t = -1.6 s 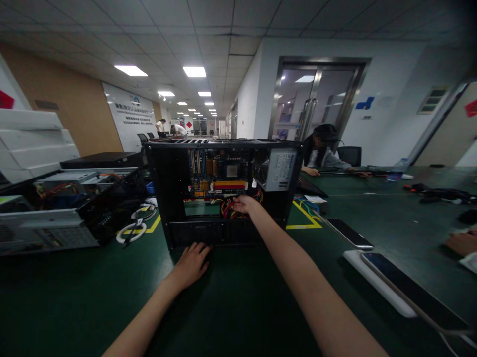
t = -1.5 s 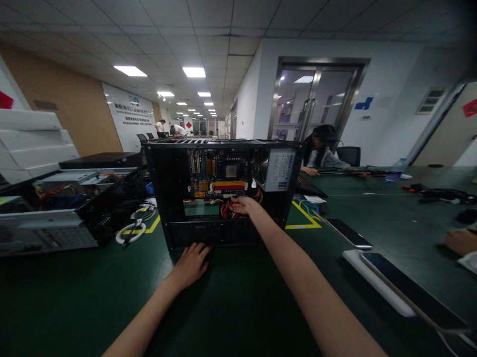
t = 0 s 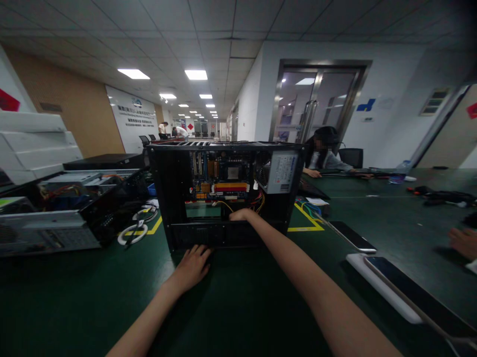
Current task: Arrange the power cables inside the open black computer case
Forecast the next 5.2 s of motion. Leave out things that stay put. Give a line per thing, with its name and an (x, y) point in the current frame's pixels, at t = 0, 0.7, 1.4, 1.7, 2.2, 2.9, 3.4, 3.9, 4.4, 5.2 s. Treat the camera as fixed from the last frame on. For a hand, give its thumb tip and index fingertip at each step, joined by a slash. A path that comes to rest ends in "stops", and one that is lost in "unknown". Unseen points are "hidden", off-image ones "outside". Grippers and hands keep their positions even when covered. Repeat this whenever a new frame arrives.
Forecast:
bundle of red, yellow and black power cables: (250, 206) (250, 205) (234, 213) (234, 212) (233, 212) (233, 212) (233, 212) (240, 214) (245, 211) (250, 206)
right hand: (233, 227)/(232, 230) (224, 222)/(230, 224) (232, 209)/(233, 206) (236, 206)/(235, 204) (236, 204)/(235, 201) (236, 204)/(235, 200) (236, 203)/(234, 200) (237, 202)/(237, 203) (250, 194)/(247, 194) (229, 221)/(229, 222)

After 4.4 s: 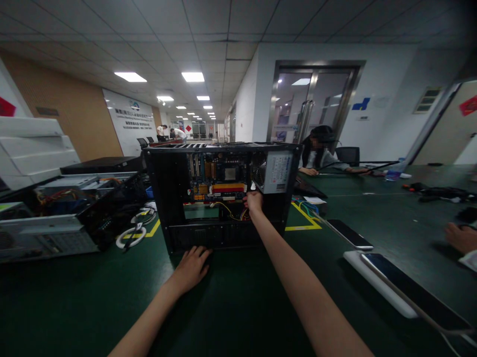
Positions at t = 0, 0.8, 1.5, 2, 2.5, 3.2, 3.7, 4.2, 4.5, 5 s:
bundle of red, yellow and black power cables: (243, 211) (247, 206) (248, 207) (248, 206) (241, 209) (232, 214) stops
right hand: (247, 194)/(245, 194) (227, 222)/(227, 222) (230, 228)/(229, 230) (232, 230)/(230, 233) unknown

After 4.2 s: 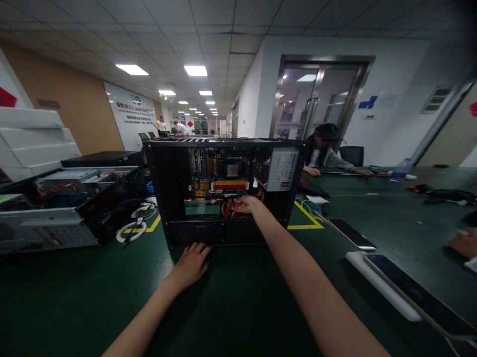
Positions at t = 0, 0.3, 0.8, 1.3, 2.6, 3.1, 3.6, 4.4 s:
bundle of red, yellow and black power cables: (233, 209) (233, 210) (233, 209) (233, 209) (243, 210) (249, 204) stops
right hand: (236, 202)/(235, 200) (236, 202)/(236, 200) (235, 202)/(234, 199) (236, 200)/(234, 199) (242, 197)/(240, 201) (231, 213)/(231, 215) (229, 224)/(229, 225) (227, 218)/(230, 218)

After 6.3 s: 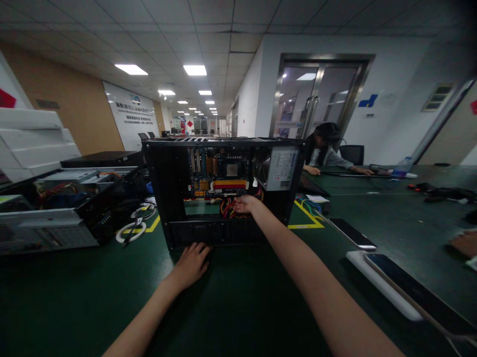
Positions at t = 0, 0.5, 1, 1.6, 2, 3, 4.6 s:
bundle of red, yellow and black power cables: (232, 208) (232, 209) (232, 209) (232, 209) (233, 208) (241, 210) (249, 203)

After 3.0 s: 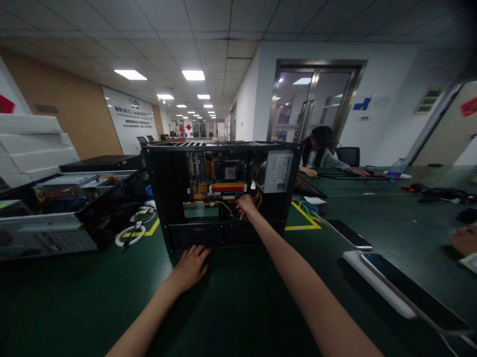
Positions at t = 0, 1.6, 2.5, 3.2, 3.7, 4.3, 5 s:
bundle of red, yellow and black power cables: (240, 212) (248, 205) (246, 206) (231, 212) stops
right hand: (239, 201)/(237, 202) (229, 228)/(227, 229) (226, 220)/(226, 219) (232, 206)/(232, 204) (233, 204)/(234, 203) stops

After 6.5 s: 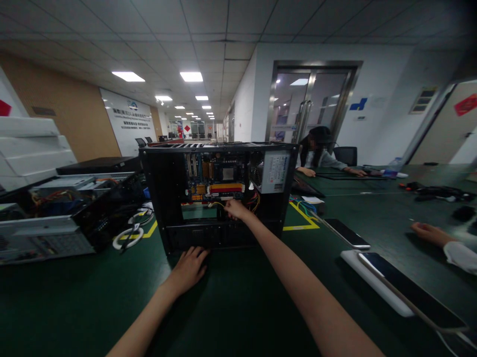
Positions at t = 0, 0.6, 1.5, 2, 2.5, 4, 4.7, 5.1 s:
bundle of red, yellow and black power cables: (245, 207) (246, 205) (246, 205) (246, 205) (230, 213) stops
right hand: (226, 209)/(225, 214) (225, 225)/(225, 225) (229, 230)/(227, 232) (227, 226)/(227, 228) (220, 210)/(224, 210) (230, 204)/(231, 204) stops

